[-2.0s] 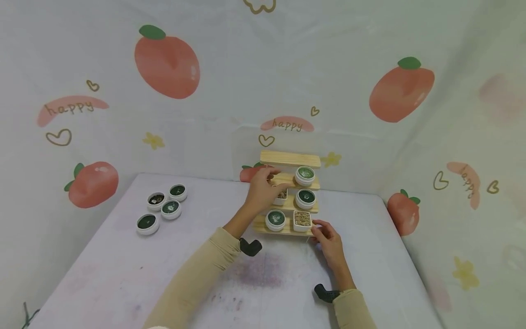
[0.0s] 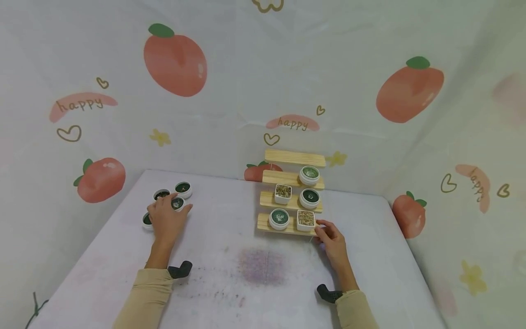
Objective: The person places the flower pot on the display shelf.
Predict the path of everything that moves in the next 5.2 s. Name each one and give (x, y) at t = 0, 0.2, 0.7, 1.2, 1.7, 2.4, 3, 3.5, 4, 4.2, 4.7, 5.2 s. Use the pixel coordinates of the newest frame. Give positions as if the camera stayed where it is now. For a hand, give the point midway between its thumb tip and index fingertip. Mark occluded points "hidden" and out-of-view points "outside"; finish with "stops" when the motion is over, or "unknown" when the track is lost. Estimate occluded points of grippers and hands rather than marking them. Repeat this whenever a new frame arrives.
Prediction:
round white pot with teal top: (178, 204) (177, 205) (175, 205) (176, 204) (186, 191) (209, 177) (238, 165) (265, 161) (282, 170) stops
left hand: (179, 200) (177, 202) (170, 203) (173, 204) (183, 191) (206, 176) (237, 163) (263, 159) (279, 169) stops

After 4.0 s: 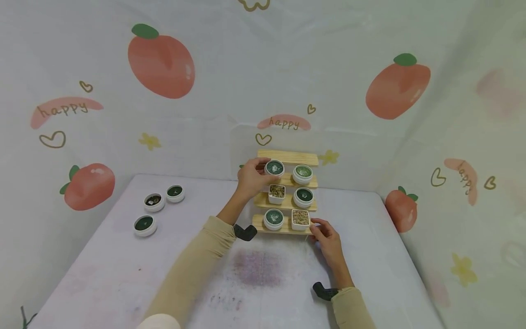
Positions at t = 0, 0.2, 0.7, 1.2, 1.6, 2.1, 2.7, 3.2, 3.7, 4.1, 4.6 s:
left hand: (272, 169) (273, 169) (275, 170) (274, 170) (260, 171) (222, 182) (185, 195) (154, 206) (140, 221) stops

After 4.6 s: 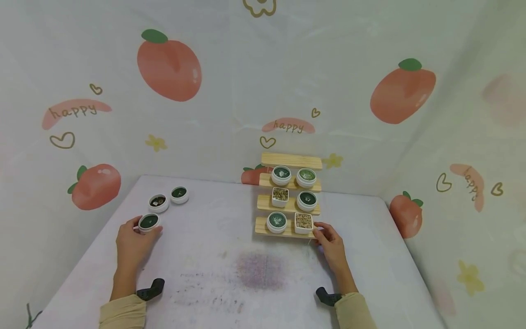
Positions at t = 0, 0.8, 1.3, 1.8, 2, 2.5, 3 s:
round white pot with dark green top: (149, 223) (178, 183) (214, 162) (247, 147) (260, 143) (289, 141) (304, 146)
left hand: (145, 224) (173, 185) (210, 162) (244, 148) (256, 144) (285, 140) (301, 145)

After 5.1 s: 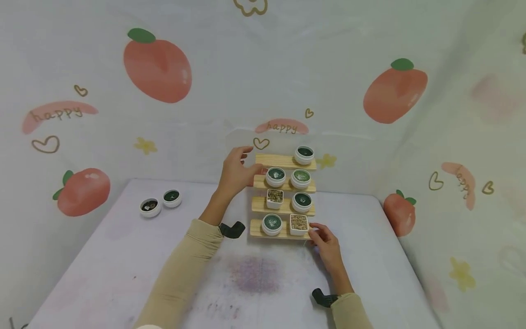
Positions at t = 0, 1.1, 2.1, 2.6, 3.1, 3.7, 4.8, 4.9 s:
round white pot with dark green top: (172, 198) (172, 198) (172, 198) (171, 197) (171, 198) (180, 187) (219, 150) (222, 146)
left hand: (254, 156) (192, 181) (166, 194) (168, 197) (167, 199) (176, 187) (214, 150) (217, 146)

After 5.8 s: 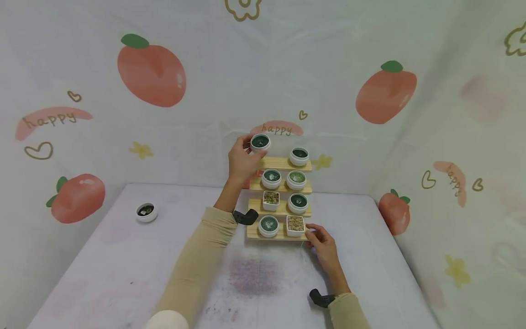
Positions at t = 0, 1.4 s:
round white pot with dark green top: (261, 143) (281, 155)
left hand: (257, 142) (278, 153)

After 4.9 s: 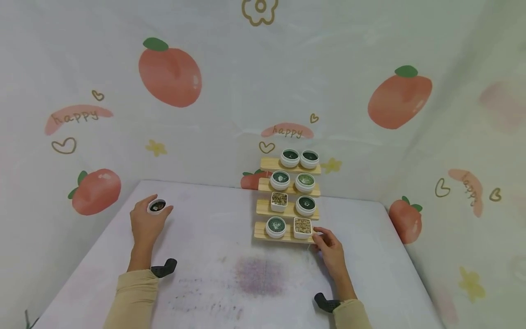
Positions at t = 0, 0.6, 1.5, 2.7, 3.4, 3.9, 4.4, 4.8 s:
round white pot with dark brown top: (157, 207) (157, 207) (158, 207) (177, 184) (199, 165) (228, 154) (249, 149) (262, 147)
left hand: (158, 201) (154, 204) (152, 208) (172, 184) (195, 167) (224, 155) (245, 149) (258, 148)

